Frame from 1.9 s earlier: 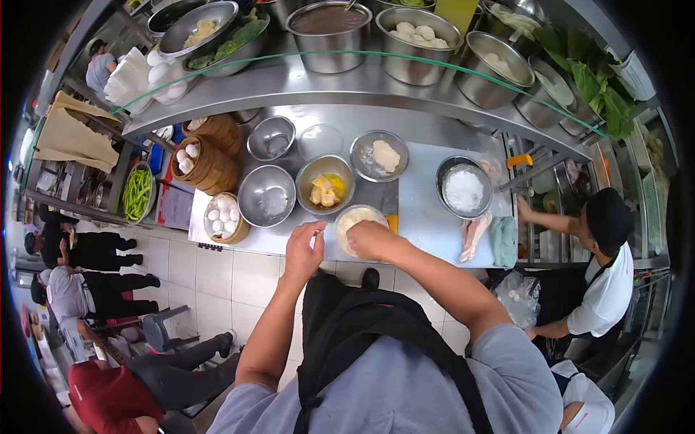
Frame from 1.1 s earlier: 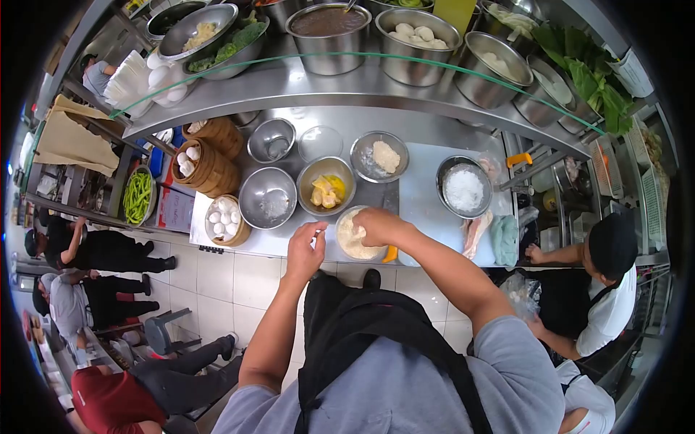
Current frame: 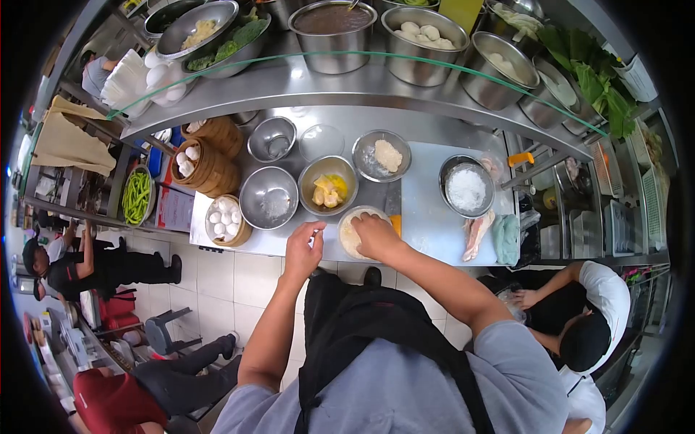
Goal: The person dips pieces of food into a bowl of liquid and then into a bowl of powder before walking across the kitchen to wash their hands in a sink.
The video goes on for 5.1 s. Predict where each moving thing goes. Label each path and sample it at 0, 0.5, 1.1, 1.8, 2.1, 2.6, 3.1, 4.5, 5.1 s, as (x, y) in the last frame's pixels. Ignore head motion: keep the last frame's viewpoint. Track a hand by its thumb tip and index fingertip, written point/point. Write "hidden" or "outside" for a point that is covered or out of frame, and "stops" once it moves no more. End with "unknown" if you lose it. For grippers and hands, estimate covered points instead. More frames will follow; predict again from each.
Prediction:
breaded food slice: (356, 230) (360, 227) (356, 234) (363, 228) (369, 226) (364, 229) (361, 228) (366, 197) (382, 160)
left hand: (320, 233)/(323, 225) (319, 234)/(322, 226) (320, 233)/(323, 226) (298, 226)/(301, 219) (292, 217)/(296, 210) (331, 199)/(332, 194) (336, 192)/(334, 186) (337, 187)/(339, 187) (333, 180)/(333, 176)
right hand: (359, 243)/(358, 230) (368, 233)/(368, 230) (356, 234)/(358, 231) (365, 229)/(367, 217) (368, 232)/(372, 231) (355, 229)/(359, 229) (358, 238)/(365, 225) (367, 204)/(374, 203) (373, 186)/(374, 178)

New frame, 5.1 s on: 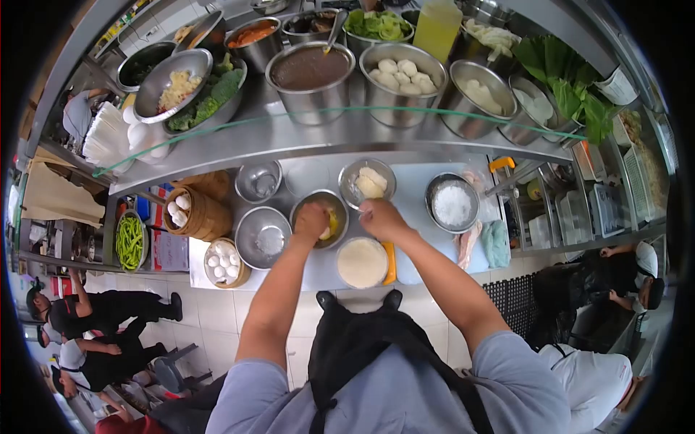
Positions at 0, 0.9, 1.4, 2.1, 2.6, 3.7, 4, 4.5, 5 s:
breaded food slice: (325, 226) (310, 216) (321, 233) (350, 258) (356, 264) stops
left hand: (323, 213)/(323, 209) (302, 208)/(302, 200) (317, 231)/(317, 223) (332, 260)/(333, 249) (309, 274)/(310, 266) (316, 246)/(313, 236) (317, 253)/(314, 242) (309, 258)/(306, 246) (312, 259)/(309, 248)
right hand: (363, 218)/(363, 209) (364, 266)/(352, 252) (374, 255)/(368, 246) (357, 264)/(358, 246) (365, 259)/(359, 246) (358, 280)/(354, 261) (358, 267)/(356, 253) (359, 267)/(362, 265) (355, 275)/(351, 265)

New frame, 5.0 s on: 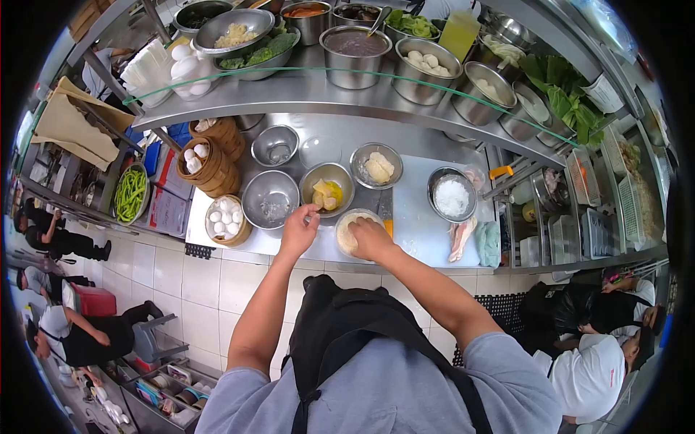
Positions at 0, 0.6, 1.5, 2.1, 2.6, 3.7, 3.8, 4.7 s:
breaded food slice: (356, 231) (360, 227) (357, 231) (356, 231) (351, 232) (354, 230) (354, 230) (374, 162)
left hand: (317, 219)/(316, 209) (314, 226)/(314, 217) (317, 220)/(318, 211) (314, 224)/(315, 216) (318, 218)/(319, 210) (310, 216)/(311, 208) (308, 205)/(310, 196) (327, 184)/(327, 184)
right hand: (355, 244)/(352, 234) (363, 229)/(365, 224) (357, 243)/(356, 226) (359, 238)/(361, 237) (351, 237)/(350, 230) (353, 242)/(353, 228) (354, 242)/(353, 227) (372, 166)/(377, 165)

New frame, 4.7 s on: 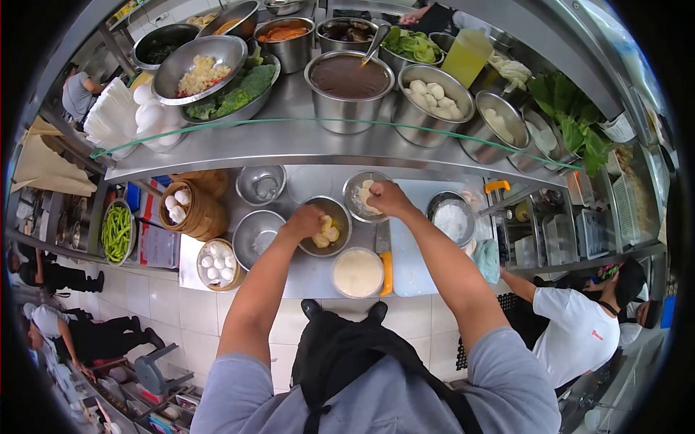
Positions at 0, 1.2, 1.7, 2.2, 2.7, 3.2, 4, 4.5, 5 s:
breaded food slice: (368, 193) (362, 206) stops
breaded food slice: (323, 225) (308, 214) (329, 238) (352, 265) (353, 267) (350, 268) (352, 273) (354, 270) (355, 265)
left hand: (321, 221)/(321, 220) (303, 210)/(306, 211) (324, 234)/(328, 234) (350, 287)/(349, 275) (321, 288)/(319, 280) (309, 286)/(311, 278) (313, 286)/(317, 279) (337, 287)/(334, 290) (334, 279)/(335, 278)
right hand: (368, 201)/(373, 198) (359, 282)/(354, 271) (374, 252)/(370, 247) (358, 276)/(368, 262) (361, 273)/(360, 257) (350, 264)/(354, 260) (353, 287)/(354, 266) (356, 272)/(355, 266) (356, 273)/(358, 270)

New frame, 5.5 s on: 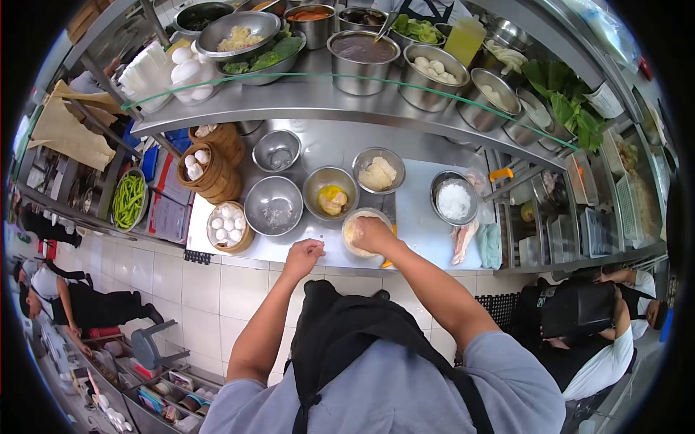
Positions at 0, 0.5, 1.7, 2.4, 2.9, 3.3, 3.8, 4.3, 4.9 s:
breaded food slice: (356, 231) (370, 226) (366, 228) (358, 231) (358, 230) (365, 228) (359, 232) (360, 226) (375, 165)
breaded food slice: hidden hidden hidden hidden hidden hidden hidden (334, 192) (335, 168)
left hand: (322, 247)/(323, 246) (312, 251)/(314, 249) (310, 250)/(313, 247) (313, 248)/(315, 245) (311, 250)/(315, 247) (309, 252)/(312, 249) (313, 236)/(315, 232) (343, 202)/(339, 197) (335, 173)/(334, 168)
right hand: (357, 240)/(358, 232) (369, 229)/(373, 222) (369, 230)/(374, 227) (356, 226)/(359, 227) (363, 240)/(365, 224) (370, 227)/(372, 220) (359, 239)/(363, 235) (368, 231)/(371, 222) (377, 163)/(381, 161)

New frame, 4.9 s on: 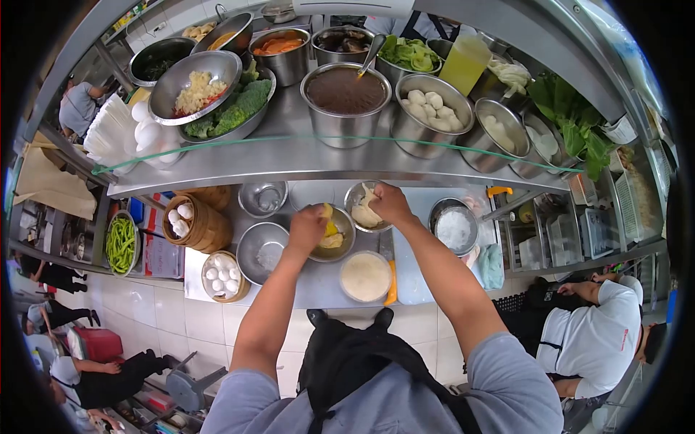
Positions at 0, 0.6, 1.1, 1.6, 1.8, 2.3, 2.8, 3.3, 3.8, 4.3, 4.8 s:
breaded food slice: (326, 212) (326, 220) (325, 216) (328, 233) (358, 270) stops
left hand: (327, 218)/(325, 212) (321, 225)/(324, 223) (317, 217)/(323, 210) (319, 236)/(321, 228) (355, 268)/(359, 261) (328, 276)/(327, 265) (293, 292)/(291, 280) (292, 296)/(290, 283) (296, 295)/(294, 281) (291, 294)/(290, 281) (297, 291)/(296, 278)
right hand: (371, 202)/(374, 199) (367, 282)/(361, 265) (370, 281)/(363, 268) (379, 274)/(375, 262) (384, 266)/(379, 256) (361, 277)/(366, 258) (364, 278)/(364, 262) (357, 277)/(360, 271) (363, 275)/(355, 265) (366, 280)/(360, 261) (363, 281)/(363, 280)

